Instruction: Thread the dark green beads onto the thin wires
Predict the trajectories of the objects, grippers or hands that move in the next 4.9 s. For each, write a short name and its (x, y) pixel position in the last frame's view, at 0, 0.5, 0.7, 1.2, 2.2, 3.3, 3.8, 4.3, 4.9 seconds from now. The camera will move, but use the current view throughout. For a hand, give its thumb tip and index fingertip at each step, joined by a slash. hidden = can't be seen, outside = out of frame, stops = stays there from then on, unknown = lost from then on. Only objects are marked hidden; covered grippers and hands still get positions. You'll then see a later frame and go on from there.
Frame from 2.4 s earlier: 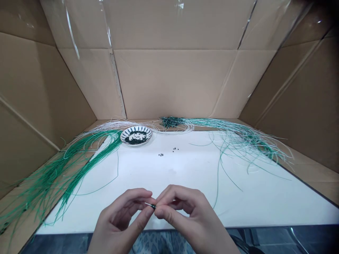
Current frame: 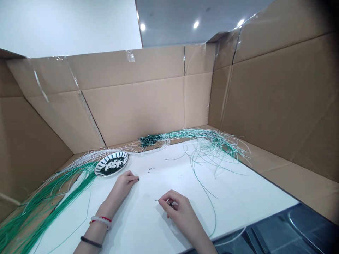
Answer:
thin pale green wire: (167, 202) (167, 204) (166, 204) (166, 205) (166, 204) (166, 204) (141, 202) (119, 239) (109, 247)
left hand: (138, 179)/(138, 178) (139, 180)/(137, 181) (138, 179)/(138, 180) (140, 179)/(139, 179) (142, 178)/(140, 179) (133, 178)/(132, 178) (119, 201)/(119, 195) (100, 221)/(104, 218) (90, 226)/(96, 225)
right hand: (161, 200)/(160, 207) (161, 203)/(159, 209) (161, 203)/(160, 210) (161, 205)/(160, 211) (161, 205)/(159, 211) (161, 205)/(159, 210) (128, 197)/(127, 204) (111, 237)/(109, 246) (101, 243)/(99, 253)

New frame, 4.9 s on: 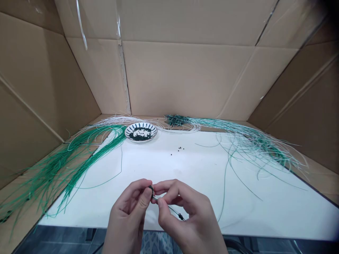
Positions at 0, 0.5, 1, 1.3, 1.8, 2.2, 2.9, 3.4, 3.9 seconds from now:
thin pale green wire: (173, 210) (174, 210) (177, 213) (160, 199) (156, 189) (154, 191) (155, 190) (161, 186) (162, 185)
left hand: (157, 184)/(151, 183) (159, 187)/(153, 185) (164, 195)/(156, 193) (164, 191)/(159, 195) unknown
right hand: (161, 203)/(164, 212) (162, 202)/(167, 212) (161, 204)/(169, 212) (154, 201)/(165, 214) (158, 188)/(153, 200) (153, 190)/(156, 201) (156, 189)/(155, 199) (162, 184)/(161, 196) (163, 183)/(165, 194)

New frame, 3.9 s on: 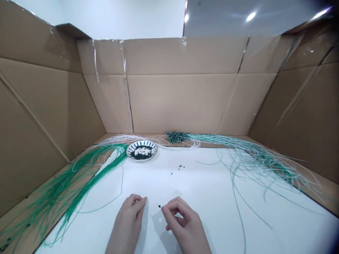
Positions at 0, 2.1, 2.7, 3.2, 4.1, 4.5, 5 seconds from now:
thin pale green wire: (161, 207) (156, 212) (167, 204) (155, 205) (162, 213) (166, 218) (172, 234)
dark green bead: hidden hidden (141, 203) (142, 201) (148, 214) (149, 206) (150, 216)
left hand: (144, 203)/(153, 206) (153, 210)/(155, 221) (141, 204)/(146, 202) (143, 199)/(144, 205) (152, 211)/(149, 211) (151, 205)/(151, 205) (151, 217)/(153, 214)
right hand: (162, 205)/(164, 218) (153, 213)/(155, 221) (168, 205)/(169, 212) (155, 204)/(156, 210) unknown

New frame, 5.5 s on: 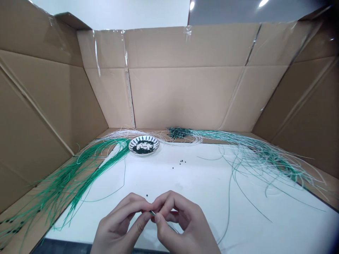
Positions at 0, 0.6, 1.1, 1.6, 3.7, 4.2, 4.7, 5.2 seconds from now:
thin pale green wire: (172, 227) (155, 215) (162, 219) (167, 215) hidden (173, 220) (179, 209) (199, 196)
dark green bead: (150, 211) (153, 214) (160, 219) (177, 221) hidden hidden hidden hidden
dark green bead: (147, 195) (147, 195) (147, 195) (147, 195) (151, 216) (159, 216) hidden hidden
left hand: (152, 212)/(155, 207) (154, 214)/(156, 214) unknown
right hand: (156, 219)/(162, 223) (153, 216)/(158, 225) (159, 220)/(162, 226) (165, 218)/(168, 215) unknown

